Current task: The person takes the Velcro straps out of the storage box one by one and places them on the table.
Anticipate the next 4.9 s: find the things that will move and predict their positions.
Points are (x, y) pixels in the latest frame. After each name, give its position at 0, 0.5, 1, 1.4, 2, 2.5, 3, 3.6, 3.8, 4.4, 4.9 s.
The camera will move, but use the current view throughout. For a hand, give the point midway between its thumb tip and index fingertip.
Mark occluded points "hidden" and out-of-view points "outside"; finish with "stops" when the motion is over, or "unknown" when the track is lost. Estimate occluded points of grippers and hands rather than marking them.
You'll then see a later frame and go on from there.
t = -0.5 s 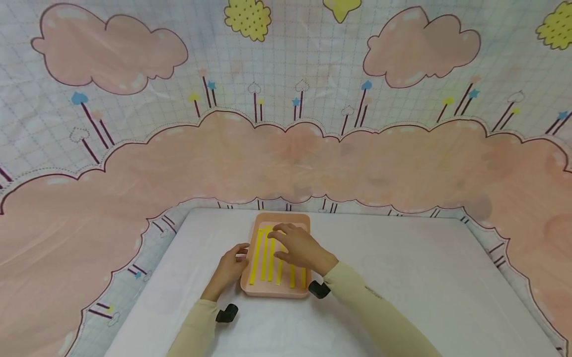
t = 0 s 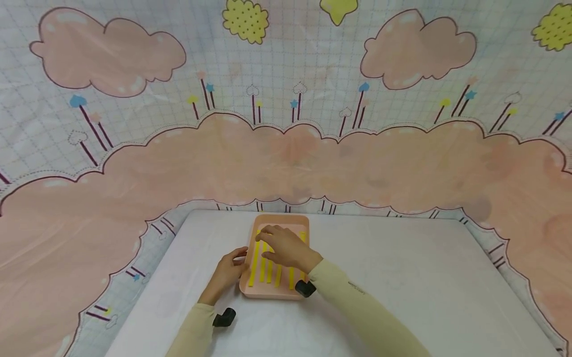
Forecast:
right hand: (254, 249) (248, 248) (248, 250) (248, 254) (247, 260) stops

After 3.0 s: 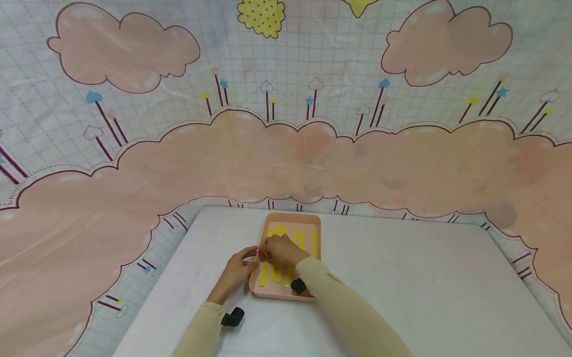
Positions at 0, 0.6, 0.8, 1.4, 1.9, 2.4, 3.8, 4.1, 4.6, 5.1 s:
yellow Velcro strap: (265, 259) (265, 259) (266, 259) (266, 259) (266, 257) (266, 255) (274, 244) (279, 238) (295, 235) (308, 233)
right hand: (259, 260) (258, 261) (259, 261) (259, 260) (255, 260) (255, 257) (268, 243) (274, 239) (288, 232) (304, 225)

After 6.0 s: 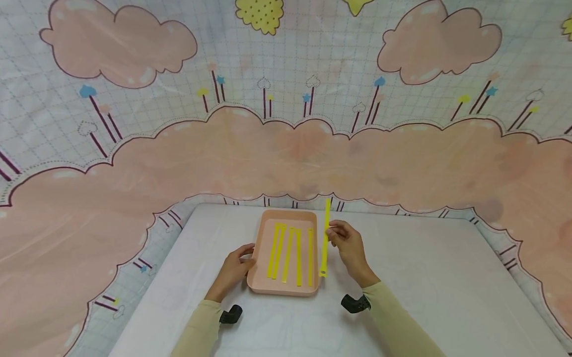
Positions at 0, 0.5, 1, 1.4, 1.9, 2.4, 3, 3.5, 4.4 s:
yellow Velcro strap: (325, 238) (334, 246) (335, 252) (331, 253) (331, 256) stops
right hand: (321, 228) (329, 235) (330, 241) (326, 244) (327, 247) (326, 249) (328, 248) (328, 243) (318, 240)

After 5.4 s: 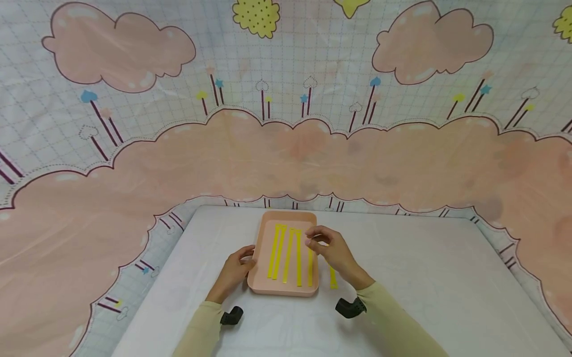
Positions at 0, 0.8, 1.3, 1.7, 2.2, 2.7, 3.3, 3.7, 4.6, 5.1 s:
right hand: (300, 238) (279, 236) (268, 238) (262, 239) (260, 244) (260, 246) stops

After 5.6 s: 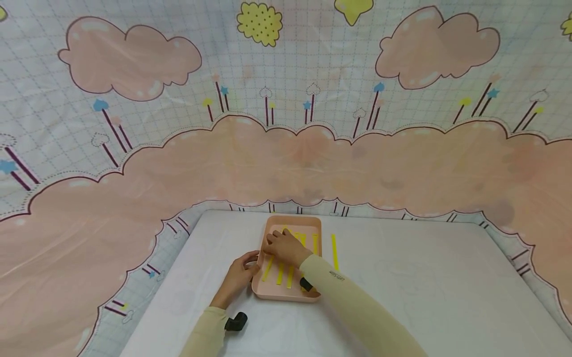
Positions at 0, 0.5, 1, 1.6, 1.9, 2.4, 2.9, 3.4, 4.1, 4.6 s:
yellow Velcro strap: (273, 255) (272, 249) (272, 246) (271, 242) (277, 241) (298, 234) (313, 233) (326, 229) (343, 241) (350, 250)
right hand: (261, 252) (263, 247) (267, 245) (267, 242) (275, 237) (291, 230) (308, 224) (321, 223) (337, 231) (346, 241)

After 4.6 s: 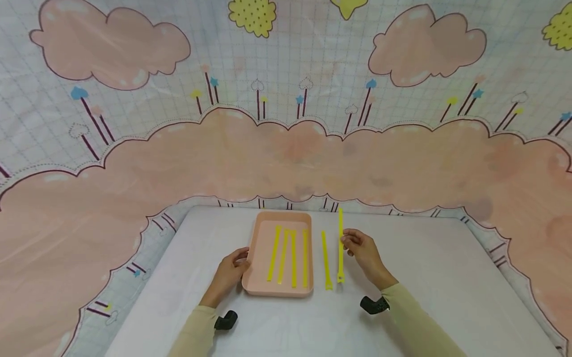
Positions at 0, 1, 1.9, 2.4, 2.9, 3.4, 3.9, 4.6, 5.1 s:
yellow Velcro strap: (341, 246) (341, 253) (340, 256) stops
right hand: (336, 237) (336, 246) (335, 250) (336, 251) (336, 250) (336, 248) (334, 243) (319, 234) (309, 235)

